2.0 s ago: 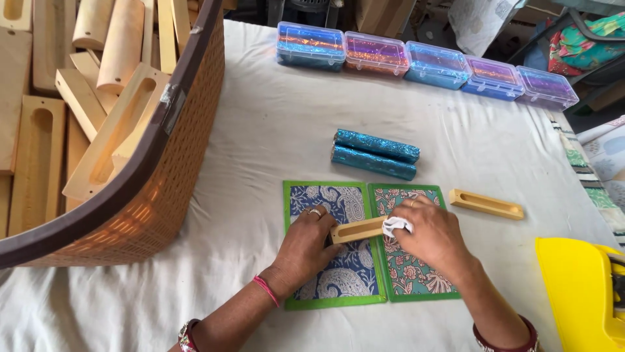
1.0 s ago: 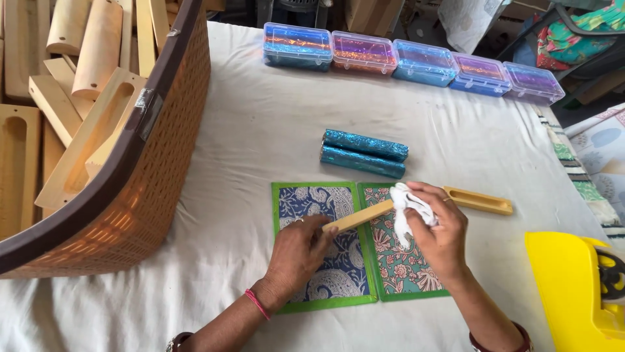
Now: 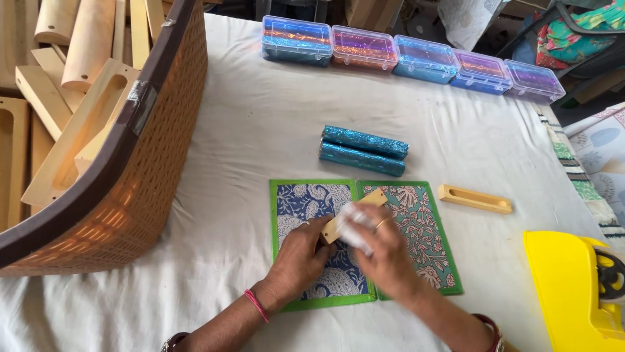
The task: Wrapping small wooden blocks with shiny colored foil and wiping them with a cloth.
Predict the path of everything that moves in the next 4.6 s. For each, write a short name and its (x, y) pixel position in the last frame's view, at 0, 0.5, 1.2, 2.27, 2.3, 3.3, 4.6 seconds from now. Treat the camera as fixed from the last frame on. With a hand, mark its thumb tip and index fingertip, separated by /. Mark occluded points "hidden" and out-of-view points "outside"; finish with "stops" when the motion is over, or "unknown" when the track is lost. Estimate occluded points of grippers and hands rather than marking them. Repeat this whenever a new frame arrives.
white wiping cloth: (353, 228) (385, 202) (376, 205) (371, 208) (366, 216) (342, 238) (339, 240)
left hand: (332, 248)/(330, 219) (335, 236)/(332, 219) (333, 233)/(324, 205) (329, 252)/(335, 214) (330, 252)/(335, 214) (329, 225)/(339, 237) (318, 217)/(327, 242)
right hand: (354, 246)/(342, 221) (384, 211)/(379, 189) (372, 222)/(371, 197) (363, 226)/(360, 220) (359, 230)/(356, 224) (342, 257)/(333, 238) (340, 255)/(330, 239)

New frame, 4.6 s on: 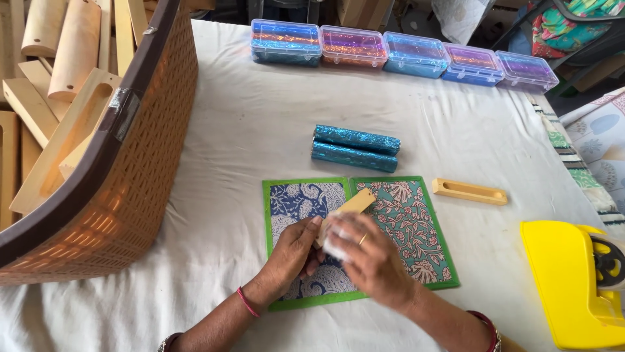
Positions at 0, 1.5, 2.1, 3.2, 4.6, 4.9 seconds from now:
grooved wooden block: (349, 211) (340, 222) (340, 226) (358, 229) (346, 223) (331, 221)
white wiping cloth: (337, 240) (354, 221) (353, 221) (380, 220) (369, 213) (358, 238)
left hand: (315, 217)/(324, 241) (331, 245)/(332, 221) (327, 246)/(333, 220) (333, 261)/(343, 210) (332, 240)/(321, 197) (331, 233)/(332, 222)
right hand: (339, 255)/(327, 239) (359, 239)/(341, 217) (360, 239)/(348, 219) (371, 228)/(374, 219) (369, 228)/(360, 201) (348, 241)/(350, 217)

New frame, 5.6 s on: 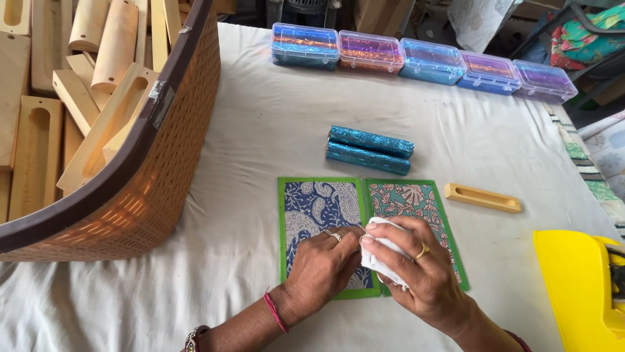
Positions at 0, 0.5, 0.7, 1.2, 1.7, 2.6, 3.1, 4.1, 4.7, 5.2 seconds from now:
grooved wooden block: (360, 240) (345, 217) (344, 229) (349, 225) (344, 214) (355, 226) (355, 216) (351, 214) (359, 226) (369, 225)
white wiping cloth: (383, 251) (367, 236) (372, 230) (339, 261) (388, 218) (352, 238) (399, 216) (387, 212) (394, 220) (371, 268)
left hand: (358, 255)/(360, 239) (347, 237)/(336, 203) (354, 236)/(342, 220) (345, 249)/(334, 213) (319, 213)/(324, 211) (336, 254)/(345, 227) (333, 225)/(339, 224) (347, 233)/(343, 230) (342, 249)/(338, 225) (345, 257)/(352, 237)
right hand: (373, 268)/(363, 244) (355, 243)/(358, 215) (361, 238)/(364, 213) (340, 276)/(332, 236) (390, 211)/(384, 188) (363, 248)/(343, 221) (396, 206)/(392, 191) (389, 214)/(383, 191) (386, 230)/(380, 213) (369, 273)/(371, 256)

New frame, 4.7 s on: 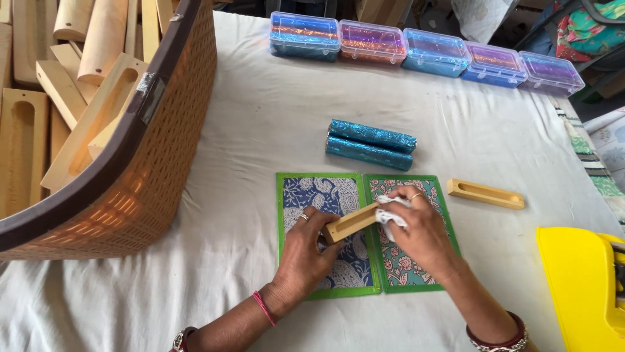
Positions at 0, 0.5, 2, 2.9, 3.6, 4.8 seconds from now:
grooved wooden block: (357, 221) (367, 221) (336, 229) (346, 218) (341, 205) (286, 174)
grooved wooden block: (486, 194) (486, 194) (486, 194) (486, 194) (486, 194) (440, 212)
white wiping cloth: (393, 215) (368, 265) (356, 228) (379, 232) (361, 216) (444, 210)
left hand: (340, 245)/(335, 220) (342, 252)/(350, 233) (335, 239)/(333, 203) (344, 231)/(335, 224) (341, 227)/(340, 207) (306, 191)/(283, 150)
right hand: (385, 225)/(379, 208) (367, 270)/(369, 253) (356, 250)/(346, 219) (370, 251)/(368, 225) (344, 225)/(349, 200) (443, 223)/(435, 202)

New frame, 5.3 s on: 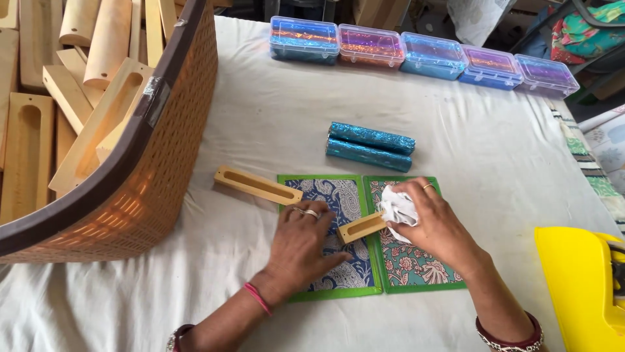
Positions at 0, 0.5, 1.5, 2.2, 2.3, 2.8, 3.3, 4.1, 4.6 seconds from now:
grooved wooden block: (372, 224) (373, 224) (358, 220) (356, 225) (357, 223) (363, 226) (362, 262) (327, 238) (331, 245)
white wiping cloth: (397, 210) (404, 218) (400, 210) (369, 221) (386, 206) (417, 199) (384, 209) (331, 284) (380, 207)
left hand: (349, 252)/(331, 211) (345, 249)/(338, 233) (326, 234)/(333, 223) (337, 239)/(335, 202) (338, 236)/(336, 206) (343, 232)/(349, 224) (362, 243)/(353, 243) (326, 208)/(337, 201) (341, 221)/(349, 232)
right hand: (391, 227)/(396, 189) (417, 226)/(401, 217) (395, 215)/(398, 198) (368, 232)/(360, 214) (388, 215)/(382, 198) (406, 198)/(412, 181) (378, 212)/(380, 193) (334, 295)/(319, 275) (378, 210)/(379, 188)

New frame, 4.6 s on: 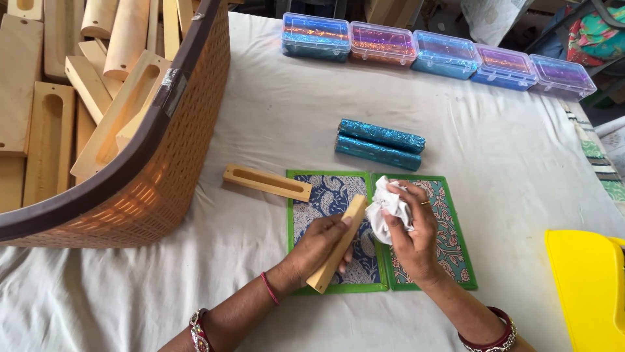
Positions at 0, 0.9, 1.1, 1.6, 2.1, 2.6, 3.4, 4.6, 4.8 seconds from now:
grooved wooden block: (338, 243) (341, 239) (343, 229) (330, 220) (348, 252) (342, 234) (341, 244) (337, 220) (340, 229)
white wiping cloth: (388, 208) (382, 202) (388, 206) (332, 283) (386, 224) (384, 222) (366, 238) (339, 273) (366, 226)
left hand: (348, 221)/(355, 232) (356, 220)/(361, 222) (345, 209)/(353, 226) (323, 196)/(340, 199) (369, 243)/(369, 245) (344, 211)/(356, 229) (350, 220)/(350, 235) (337, 198)/(346, 216) (340, 205)/(353, 225)
right hand: (386, 212)/(388, 189) (381, 220)/(373, 187) (387, 210)/(388, 185) (338, 290)/(320, 283) (380, 221)/(373, 200) (381, 227)/(384, 201) (372, 245)/(364, 240) (345, 278)/(330, 269) (370, 235)/(367, 217)

